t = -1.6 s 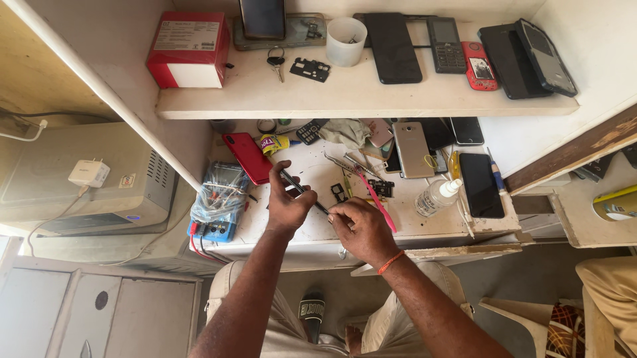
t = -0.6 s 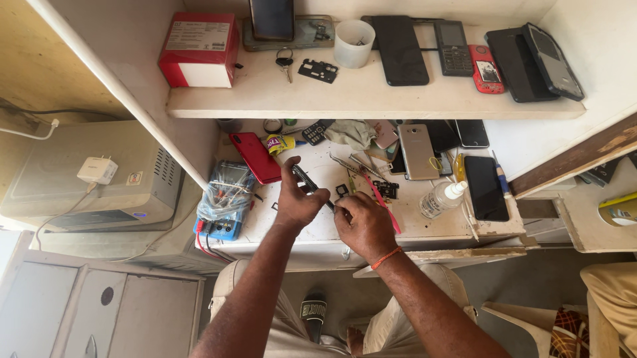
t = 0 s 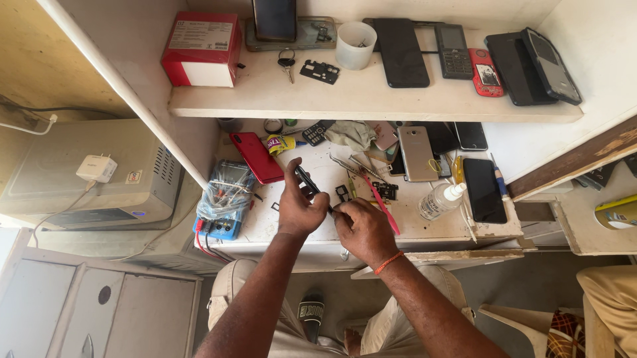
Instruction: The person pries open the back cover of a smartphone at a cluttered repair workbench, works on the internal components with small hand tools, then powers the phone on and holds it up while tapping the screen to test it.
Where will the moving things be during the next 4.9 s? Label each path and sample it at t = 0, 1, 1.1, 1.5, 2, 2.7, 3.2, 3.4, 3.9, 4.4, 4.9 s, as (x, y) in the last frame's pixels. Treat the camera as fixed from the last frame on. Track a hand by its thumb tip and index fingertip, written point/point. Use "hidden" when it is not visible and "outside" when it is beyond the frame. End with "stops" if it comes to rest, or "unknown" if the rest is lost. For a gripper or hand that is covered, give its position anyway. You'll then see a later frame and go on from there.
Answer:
black smartphone: (314, 189) (318, 198) (320, 198) (321, 200) (319, 200) (322, 202) (332, 204) (335, 203) (336, 199) stops
left hand: (321, 195)/(297, 160) (303, 185)/(300, 164) (305, 185)/(301, 161) (309, 187)/(298, 157) (307, 187)/(287, 153) (298, 191)/(301, 163) (318, 193)/(327, 175) (319, 209)/(327, 174) (328, 203)/(317, 163) (328, 200)/(308, 163) (334, 199)/(307, 162)
right hand: (336, 214)/(339, 212) (335, 221)/(340, 217) (334, 223)/(339, 220) (335, 227)/(340, 223) (338, 227)/(342, 222) (334, 233)/(337, 227) (344, 233)/(348, 223) (349, 232)/(354, 225) (353, 224)/(359, 218) (352, 220)/(358, 215) (352, 219)/(359, 215)

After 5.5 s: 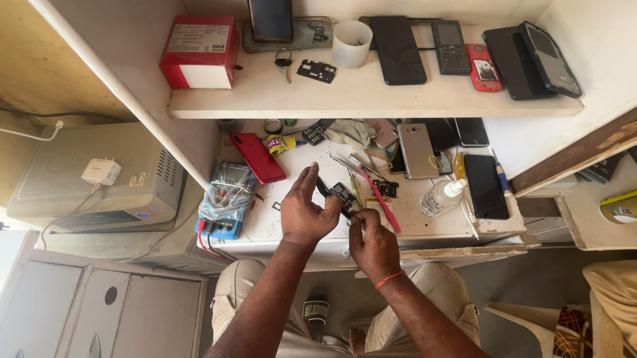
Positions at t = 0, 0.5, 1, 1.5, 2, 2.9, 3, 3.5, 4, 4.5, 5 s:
left hand: (331, 197)/(311, 164) (334, 205)/(321, 170) (330, 216)/(324, 176) (329, 222)/(325, 179) (322, 224)/(319, 179) (333, 220)/(323, 162) (334, 219)/(323, 160) (336, 211)/(335, 147) (338, 207)/(348, 152) (324, 198)/(331, 179) (323, 195)/(331, 178)
right hand: (353, 221)/(361, 215) (353, 227)/(359, 222) (350, 233)/(357, 227) (358, 221)/(361, 218) (347, 219)/(352, 215) (348, 199)/(351, 201) (349, 200)/(352, 201) (352, 182)/(348, 177) (359, 181)/(347, 178) (361, 173)/(347, 167) (358, 172)/(344, 171)

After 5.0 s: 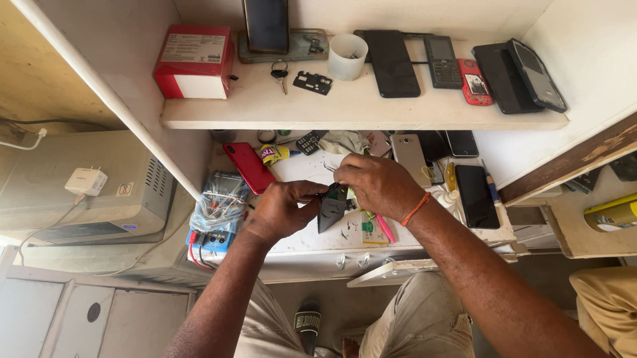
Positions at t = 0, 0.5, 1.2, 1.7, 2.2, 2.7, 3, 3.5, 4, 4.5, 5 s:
black smartphone: (331, 205) (332, 207) (332, 205) (329, 204) (332, 207) (333, 204) (334, 205) (334, 204) (331, 202) (328, 201) (322, 215)
left hand: (317, 205)/(325, 188) (319, 204)/(327, 186) (317, 205)/(325, 189) (309, 200)/(319, 190) (310, 202)/(323, 192) (326, 205)/(325, 185) (323, 203)/(326, 188) (321, 200)/(325, 188) (318, 197)/(317, 183) (316, 198)/(312, 179) (306, 202)/(299, 186)
right hand: (352, 182)/(339, 181) (356, 181)/(348, 183) (362, 185)/(363, 177) (367, 175)/(360, 172) (351, 185)/(342, 180) (367, 182)/(353, 176) (363, 181)/(346, 175) (361, 186)/(350, 177) (355, 184)/(353, 180) (349, 185)/(348, 179) (338, 191)/(334, 192)

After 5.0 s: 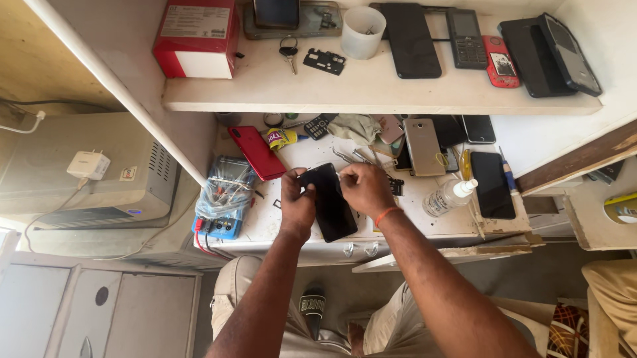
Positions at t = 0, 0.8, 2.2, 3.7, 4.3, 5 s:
black smartphone: (329, 202) (331, 205) (325, 204) (322, 197) (324, 181) (330, 188)
left hand: (313, 188)/(305, 172) (314, 185)/(308, 171) (309, 185)/(304, 171) (300, 180)/(290, 168) (313, 161)/(307, 154) (340, 190)/(317, 170)
right hand: (346, 178)/(342, 178) (343, 177)/(341, 177) (352, 215)/(349, 216) (350, 213)/(349, 212) (332, 209)/(328, 206) (337, 224)/(334, 218)

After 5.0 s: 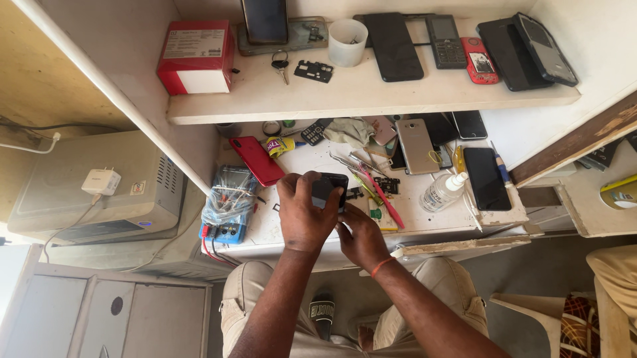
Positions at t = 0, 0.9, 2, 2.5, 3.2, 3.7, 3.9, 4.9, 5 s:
black smartphone: (329, 191) (335, 190) (336, 190) (336, 190) (334, 193) (333, 191) (332, 190) (317, 197) (315, 199)
left hand: (339, 192)/(315, 174) (350, 196)/(319, 174) (351, 194)/(321, 176) (335, 174)/(322, 180) (333, 180)/(323, 182) (334, 177)/(324, 180) (331, 175)/(321, 177) (332, 177)/(296, 183) (325, 173)/(293, 182)
right hand: (339, 226)/(336, 221) (361, 173)/(353, 169) (358, 189)/(359, 187) (356, 192)/(355, 189) (357, 193)/(355, 189) (358, 196)/(358, 194) (355, 195)/(357, 197) (339, 208)/(336, 204) (336, 209)/(332, 205)

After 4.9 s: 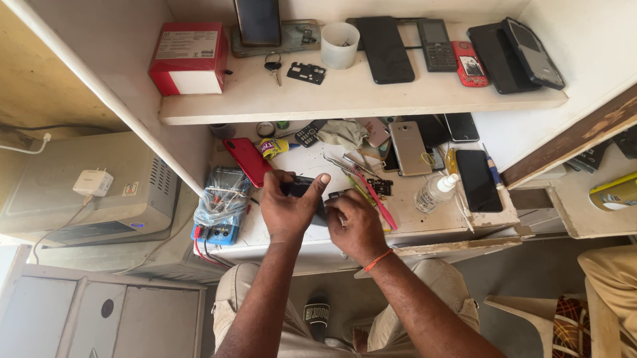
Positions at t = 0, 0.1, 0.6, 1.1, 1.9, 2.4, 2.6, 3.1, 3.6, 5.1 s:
left hand: (325, 179)/(290, 185) (319, 175)/(287, 184) (303, 168)/(280, 179) (309, 169)/(284, 179) (304, 166)/(281, 178) (298, 165)/(275, 178) (299, 168)/(277, 179) (282, 174)/(271, 189) (295, 174)/(279, 185) (312, 193)/(297, 190)
right hand: (333, 209)/(329, 205) (329, 210)/(326, 207) (327, 203)/(327, 203) (332, 208)/(331, 205) (343, 227)/(343, 227) (345, 227)/(343, 228) (352, 235)/(350, 237) (343, 215)/(340, 213) (336, 203)/(330, 198) (326, 194)/(318, 175)

